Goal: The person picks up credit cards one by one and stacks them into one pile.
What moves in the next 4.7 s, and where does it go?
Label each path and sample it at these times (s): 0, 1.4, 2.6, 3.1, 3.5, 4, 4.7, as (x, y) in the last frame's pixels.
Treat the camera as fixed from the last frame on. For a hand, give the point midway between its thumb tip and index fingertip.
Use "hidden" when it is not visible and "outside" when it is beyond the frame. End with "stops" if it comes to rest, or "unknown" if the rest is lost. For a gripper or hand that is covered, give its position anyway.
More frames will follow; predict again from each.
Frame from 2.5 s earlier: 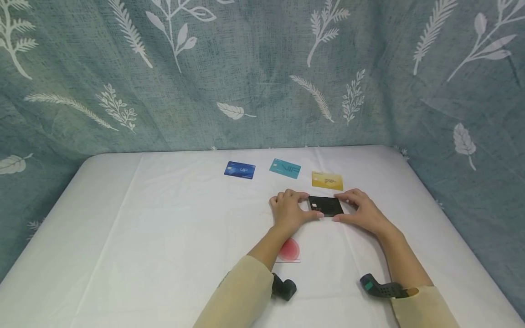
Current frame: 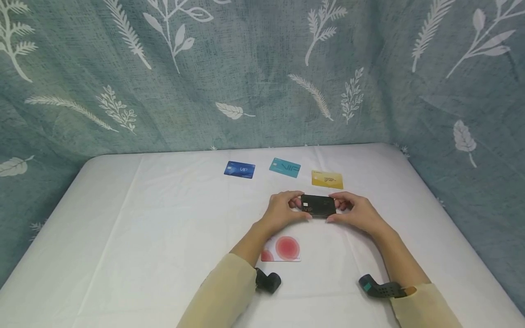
black credit card: (318, 205) (308, 211) (297, 217) (292, 221) (288, 225) (286, 230) (281, 242)
left hand: (312, 203) (303, 210) (291, 216) (286, 220) (280, 224) (279, 229) (274, 242)
right hand: (331, 206) (324, 213) (313, 219) (309, 223) (305, 226) (304, 231) (299, 243)

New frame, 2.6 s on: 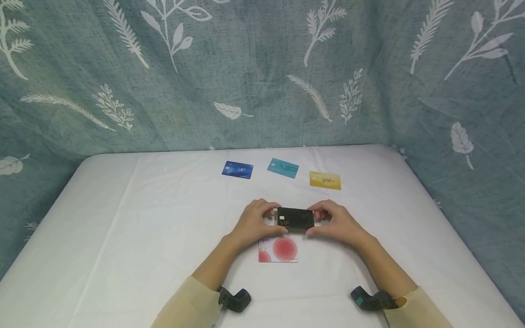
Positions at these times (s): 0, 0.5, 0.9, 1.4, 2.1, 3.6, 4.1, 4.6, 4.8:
black credit card: (295, 218) (290, 221) (286, 226) (284, 231) (278, 243) (279, 249) stops
left hand: (289, 217) (284, 221) (278, 225) (277, 230) (271, 242) stops
right hand: (311, 220) (307, 223) (303, 227) (302, 231) (297, 243) (296, 249) stops

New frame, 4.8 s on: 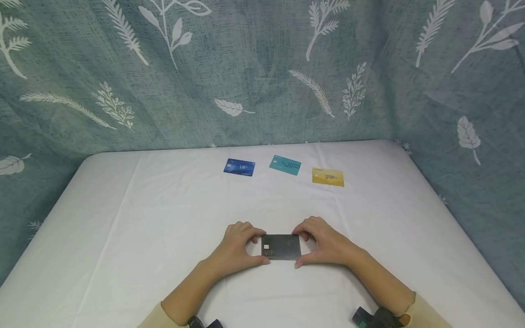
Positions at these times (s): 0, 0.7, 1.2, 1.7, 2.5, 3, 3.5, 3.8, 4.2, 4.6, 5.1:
left hand: (274, 244) (274, 244) (274, 244) (274, 245) (274, 243) (273, 233) (273, 224) (272, 219) (275, 214) (281, 207) (289, 200)
right hand: (299, 247) (299, 247) (299, 247) (300, 247) (299, 241) (300, 230) (304, 221) (306, 216) (309, 209) (316, 201) (323, 194)

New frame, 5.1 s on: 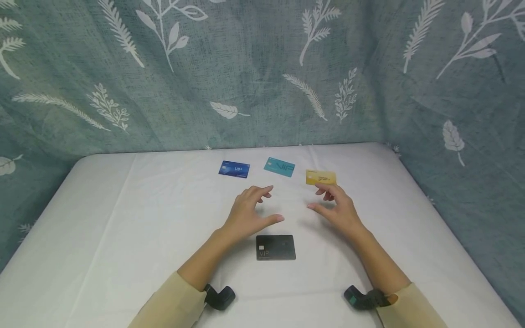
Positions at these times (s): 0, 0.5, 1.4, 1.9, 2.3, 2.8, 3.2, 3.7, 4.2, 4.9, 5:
left hand: (284, 201) (292, 196) (302, 183) (303, 179) (306, 179) (310, 181) (313, 183) stops
right hand: (317, 195) (321, 191) (329, 183) (335, 181) (338, 180) (336, 180) (336, 179) (334, 180) (331, 185) stops

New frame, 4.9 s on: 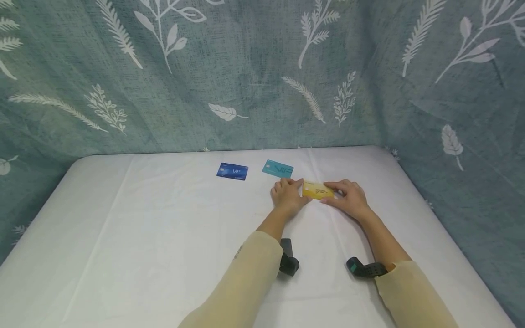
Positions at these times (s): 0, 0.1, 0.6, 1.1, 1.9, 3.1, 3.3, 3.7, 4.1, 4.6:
yellow credit card: (318, 190) (318, 191) (317, 192) (319, 196) (314, 193) (304, 201) (303, 203) (299, 205) (293, 211) (286, 218)
left hand: (311, 186) (311, 187) (311, 189) (312, 193) (309, 190) (298, 197) (297, 198) (294, 201) (288, 207) (281, 214)
right hand: (328, 190) (327, 190) (328, 192) (328, 195) (328, 193) (318, 203) (317, 205) (314, 208) (308, 214) (304, 219)

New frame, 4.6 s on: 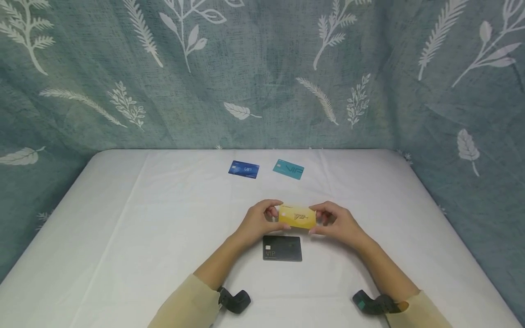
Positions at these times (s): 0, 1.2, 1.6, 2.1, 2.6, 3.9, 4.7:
yellow credit card: (297, 217) (284, 238) (283, 245) stops
left hand: (292, 213) (277, 236) (278, 242) (276, 246) stops
right hand: (314, 219) (302, 239) (301, 246) stops

